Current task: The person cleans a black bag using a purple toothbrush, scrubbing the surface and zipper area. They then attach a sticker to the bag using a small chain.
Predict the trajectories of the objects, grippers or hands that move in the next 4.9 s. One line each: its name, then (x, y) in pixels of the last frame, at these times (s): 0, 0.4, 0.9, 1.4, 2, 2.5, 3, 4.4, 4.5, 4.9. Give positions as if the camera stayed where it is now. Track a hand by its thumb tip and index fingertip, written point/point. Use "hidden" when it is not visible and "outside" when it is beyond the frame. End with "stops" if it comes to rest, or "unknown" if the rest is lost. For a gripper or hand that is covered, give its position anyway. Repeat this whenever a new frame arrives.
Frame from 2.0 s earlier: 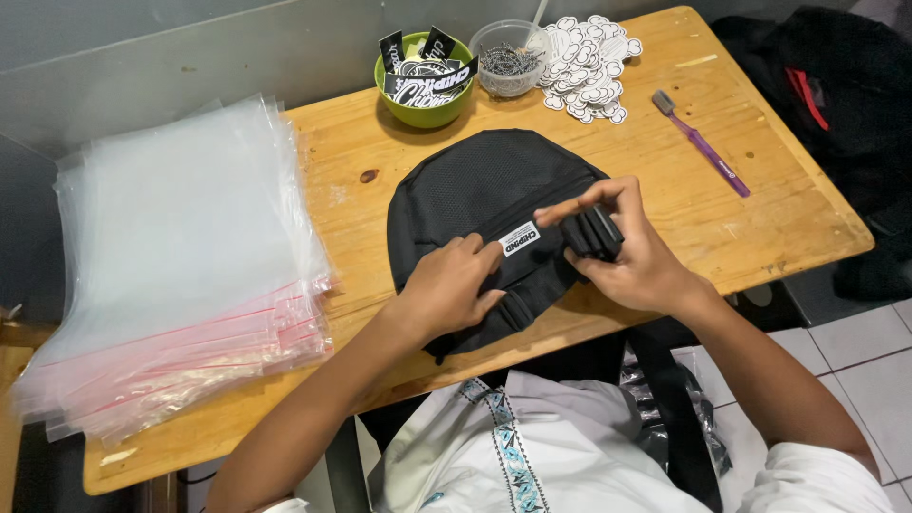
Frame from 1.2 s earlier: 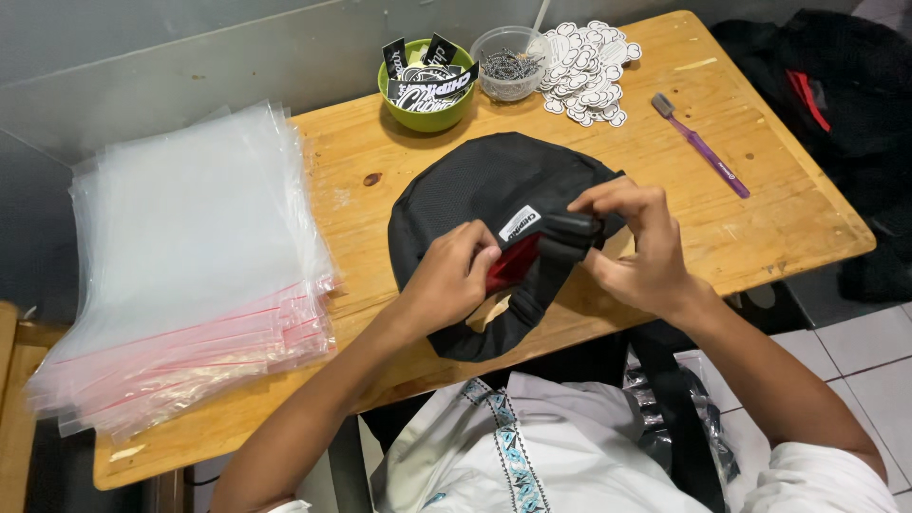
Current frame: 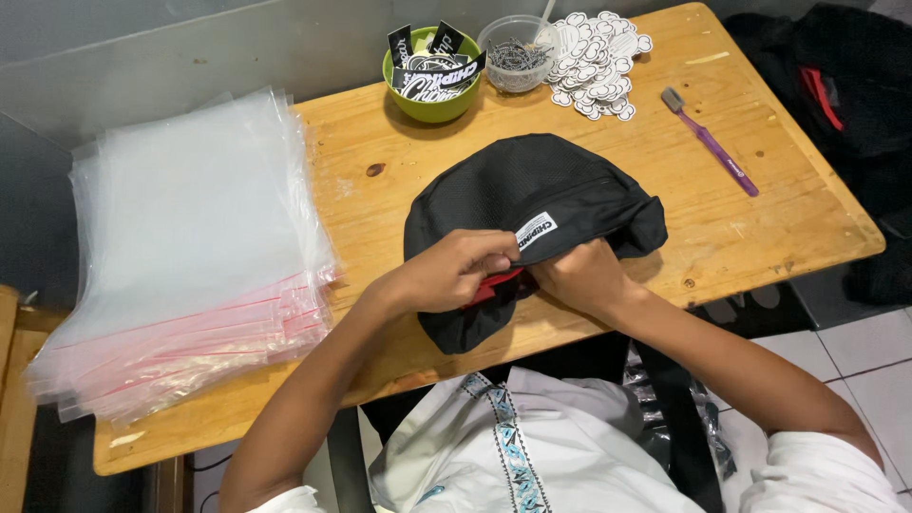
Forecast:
black bag: (523, 211) (521, 207) (510, 213) (506, 200) (502, 201) (504, 198) (514, 213) stops
purple toothbrush: (711, 143) (711, 143) (711, 143) (711, 143) (711, 143) (711, 143) (711, 143) (538, 136) (503, 179) (526, 213)
left hand: (505, 252)/(521, 265) (530, 314)/(499, 273) (441, 300)/(449, 262) (442, 268)/(431, 238) (497, 258)/(492, 198) (510, 259)/(506, 193) (482, 279)/(511, 256) (473, 222)/(452, 234) (467, 220)/(450, 234) (458, 227)/(448, 232)
right hand: (532, 254)/(543, 254) (516, 284)/(526, 276) (599, 272)/(595, 249) (537, 304)/(538, 277) (514, 252)/(491, 203) (517, 263)/(501, 196) (517, 251)/(509, 198) (553, 155)/(558, 143) (512, 180)/(513, 178) (520, 211)/(538, 223)

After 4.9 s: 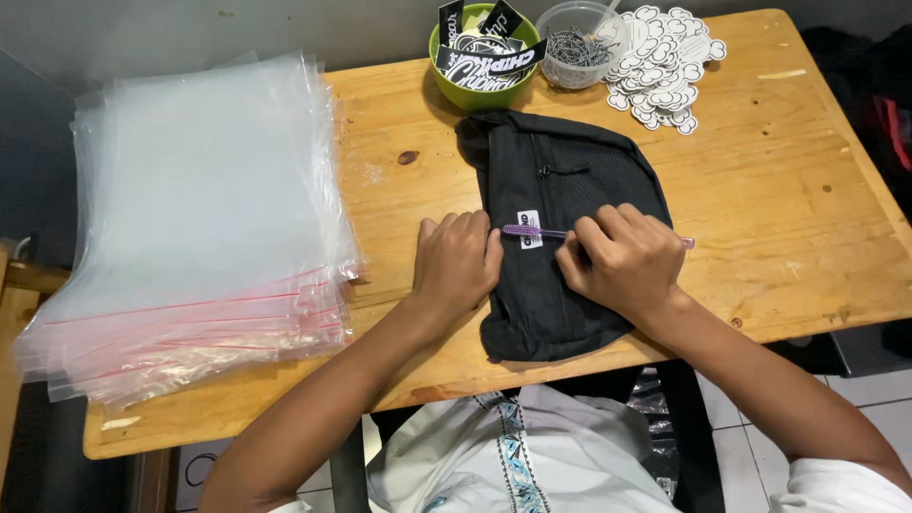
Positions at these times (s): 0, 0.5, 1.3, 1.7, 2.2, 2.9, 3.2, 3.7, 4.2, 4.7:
black bag: (567, 231) (567, 233) (564, 235) (565, 244) (561, 243) (557, 245) (560, 239) (557, 245) stops
purple toothbrush: (584, 237) (599, 201) (596, 303) (578, 136) (548, 148) (573, 128) (597, 139) (648, 171) (673, 382) (622, 344)
left hand: (497, 236)/(485, 239) (498, 234)/(486, 237) (496, 237)/(482, 243) (495, 246)/(485, 242) (489, 246)/(517, 193) (489, 247)/(504, 193) (490, 252)/(541, 221) (540, 288)/(551, 232) stops
right hand: (572, 230)/(592, 246) (590, 187)/(613, 198) (607, 303)/(616, 301) (575, 151)/(587, 147) (552, 153)/(565, 149) (574, 140)/(594, 144) (595, 145)/(613, 140) (650, 178)/(663, 171) (682, 388)/(705, 395) (629, 352)/(637, 350)

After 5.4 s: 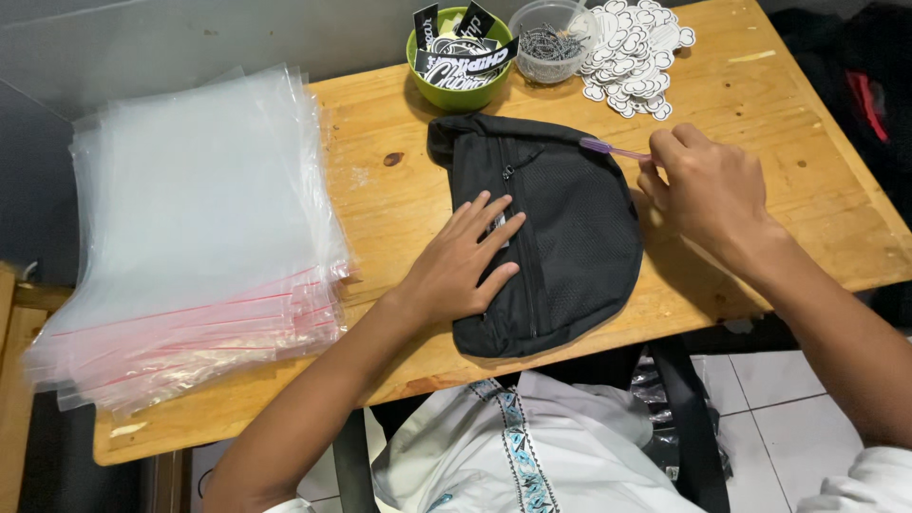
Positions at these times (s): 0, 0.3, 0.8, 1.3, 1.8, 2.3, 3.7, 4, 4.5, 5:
black bag: (542, 235) (541, 233) (540, 233) (542, 240) (537, 232) (553, 223) (541, 241) (537, 246) (535, 227) (525, 215)
purple toothbrush: (644, 158) (618, 144) (610, 146) (674, 389) (740, 298) (667, 260) (678, 343) (638, 277) (693, 192) (646, 100)
left hand: (516, 266)/(525, 213) (515, 267)/(524, 219) (515, 266)/(525, 219) (516, 265)/(524, 220) (667, 255)/(618, 244) (635, 217)/(614, 228) (635, 245)/(614, 249) (502, 271)/(513, 245) (471, 244)/(499, 255) (457, 197)/(460, 199)
right hand: (648, 162)/(667, 164) (622, 142)/(635, 148) (615, 152)/(617, 149) (685, 393)/(715, 403) (755, 309)/(763, 316) (678, 277)/(679, 267) (702, 363)/(706, 357) (641, 296)/(624, 253) (669, 191)/(654, 203) (627, 127)/(625, 140)

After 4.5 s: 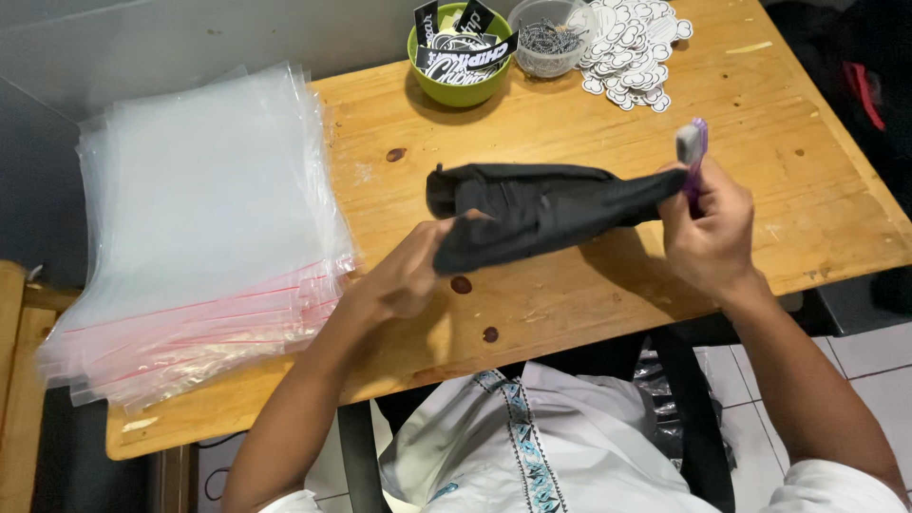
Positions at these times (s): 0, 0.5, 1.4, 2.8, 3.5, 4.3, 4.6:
black bag: (539, 211) (528, 201) (519, 231) (521, 238) stops
purple toothbrush: (694, 174) (646, 85) (595, 109) (614, 149) (654, 329) (661, 233) (620, 190)
left hand: (477, 226)/(504, 239) (461, 183)/(464, 185) (511, 260)/(515, 236) (507, 266)/(536, 214) (513, 267)/(525, 216) stops
right hand: (670, 174)/(655, 187) (627, 113)/(625, 126) (601, 117)/(608, 115) (626, 162)/(622, 158) (658, 322)/(664, 334) (673, 251)/(679, 247) (629, 210)/(626, 202)

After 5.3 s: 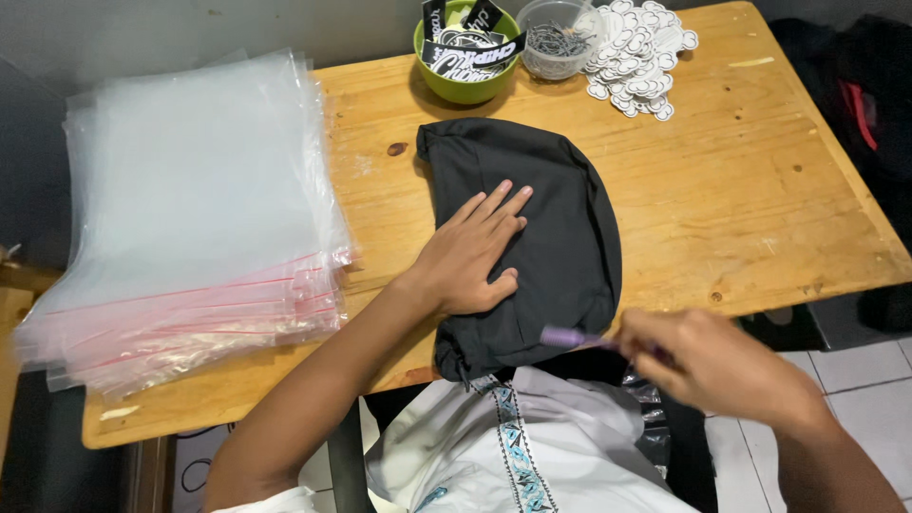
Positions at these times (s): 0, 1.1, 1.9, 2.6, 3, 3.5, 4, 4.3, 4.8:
purple toothbrush: (616, 345) (496, 203) (564, 280) (514, 276) (521, 265) (552, 385) (502, 141) (512, 141) (599, 252)
left hand: (513, 274)/(521, 228) (432, 191)/(423, 194) (436, 192)/(425, 202) (431, 192)/(419, 197) (429, 192)/(421, 198) (429, 194)/(421, 198) (431, 196)/(421, 200) (434, 196)/(422, 197) (512, 253)/(515, 210)
right hand: (636, 359)/(629, 357) (504, 211)/(499, 207) (574, 290)/(573, 284) (511, 269)/(526, 281) (519, 262)/(532, 269) (550, 374)/(565, 371) (503, 154)/(511, 143) (516, 146)/(527, 135) (610, 266)/(611, 259)

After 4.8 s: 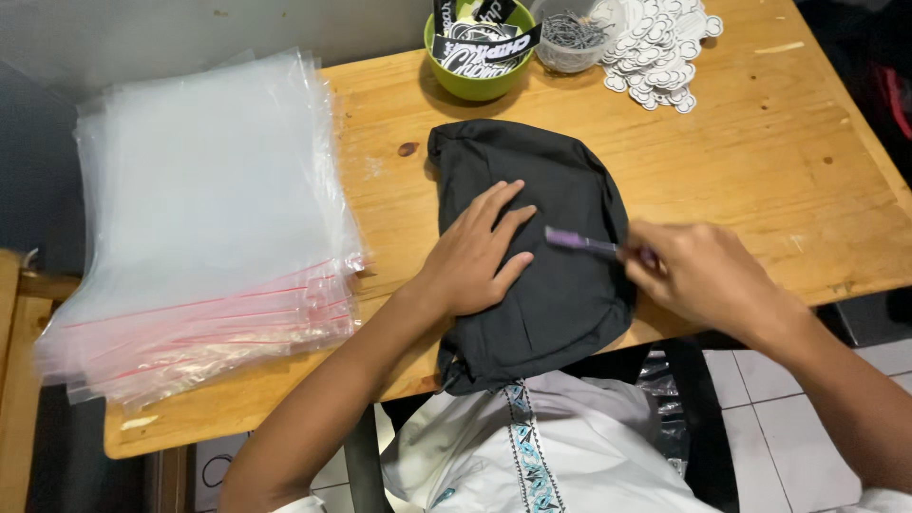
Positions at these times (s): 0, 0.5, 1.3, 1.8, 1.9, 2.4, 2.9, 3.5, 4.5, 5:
black bag: (530, 252) (538, 250) (536, 257) (532, 252) (532, 252) (531, 208) (519, 238) (519, 225) (497, 233) (503, 230)
purple toothbrush: (621, 252) (730, 263) (621, 147) (452, 257) (454, 256) (603, 119) (702, 193) (821, 101) (828, 124) (828, 124)
left hand: (530, 255)/(533, 209) (532, 260)/(537, 214) (532, 257)/(538, 210) (375, 200)/(381, 198) (371, 209)/(376, 204) (495, 266)/(499, 252) (533, 300)/(553, 289) (654, 294)/(646, 294) (628, 291)/(633, 283) (641, 292)/(640, 293)
right hand: (633, 268)/(634, 260) (725, 267)/(750, 279) (617, 155)/(641, 149) (446, 263)/(489, 257) (455, 255)/(493, 260) (584, 150)/(574, 171) (681, 197)/(668, 201) (774, 140)/(791, 126) (645, 287)/(639, 278) (668, 293)/(682, 252)

